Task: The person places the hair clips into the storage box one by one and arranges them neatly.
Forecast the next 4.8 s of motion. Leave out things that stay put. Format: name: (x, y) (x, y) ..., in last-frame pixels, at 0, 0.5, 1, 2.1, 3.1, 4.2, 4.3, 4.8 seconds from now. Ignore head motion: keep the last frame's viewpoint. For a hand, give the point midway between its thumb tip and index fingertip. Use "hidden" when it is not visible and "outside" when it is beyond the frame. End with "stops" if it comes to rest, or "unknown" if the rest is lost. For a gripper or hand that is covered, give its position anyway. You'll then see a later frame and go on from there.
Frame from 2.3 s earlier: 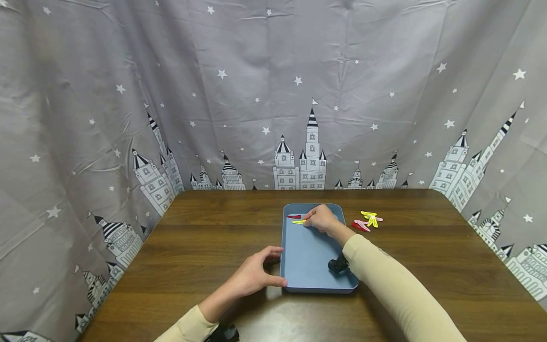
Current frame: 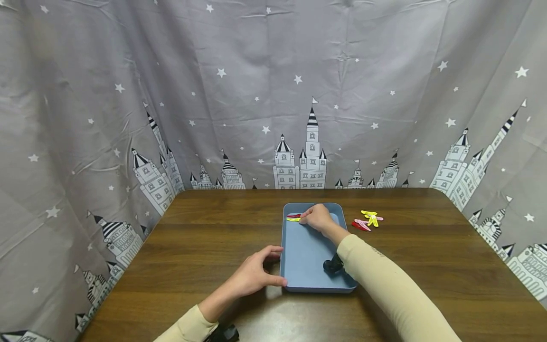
right hand: (290, 221) (291, 220) (296, 216) (318, 204) (350, 200) (371, 213) stops

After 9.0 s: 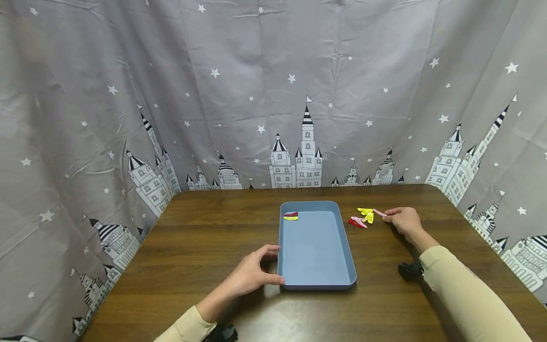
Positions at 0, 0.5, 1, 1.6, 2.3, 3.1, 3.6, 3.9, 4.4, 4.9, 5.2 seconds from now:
pink hair clip: (380, 213) (381, 214) (381, 214) (383, 211) (374, 207) (356, 204) (342, 204) (335, 203) (321, 206) (310, 209) (306, 211)
right hand: (373, 217) (373, 216) (375, 216) (376, 213) (367, 209) (350, 204) (337, 204) (329, 204) (316, 207) (305, 210) (300, 212)

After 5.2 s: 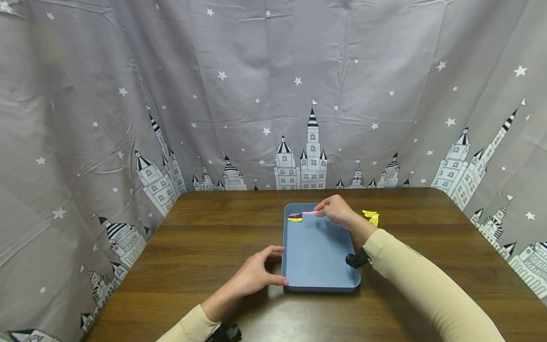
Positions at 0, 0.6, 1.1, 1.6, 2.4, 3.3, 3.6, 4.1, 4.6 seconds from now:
pink hair clip: (310, 213) (303, 218) (301, 224) (299, 225) stops
right hand: (305, 214) (297, 219) (295, 224) (294, 226) (292, 225) (292, 225) (291, 225) (294, 223) (302, 215)

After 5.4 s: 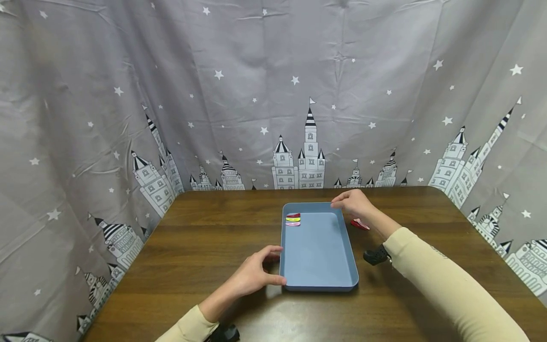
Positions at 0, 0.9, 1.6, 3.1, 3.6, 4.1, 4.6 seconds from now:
right hand: (321, 205) (348, 202) (360, 207) (366, 216) (363, 217) (361, 221) (366, 221)

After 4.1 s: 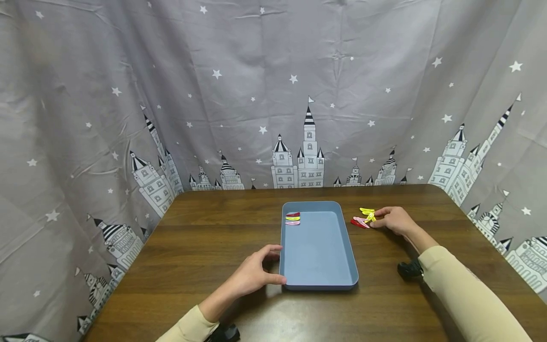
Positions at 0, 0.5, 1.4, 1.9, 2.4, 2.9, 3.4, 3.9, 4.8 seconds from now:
yellow hair clip: (373, 218) (374, 217) (375, 217) (375, 218) (376, 216) (377, 213) (373, 210) (365, 207) (352, 203)
right hand: (361, 220) (365, 220) (368, 219) (368, 219) (369, 218) (372, 215) (367, 211) (360, 209) (347, 204)

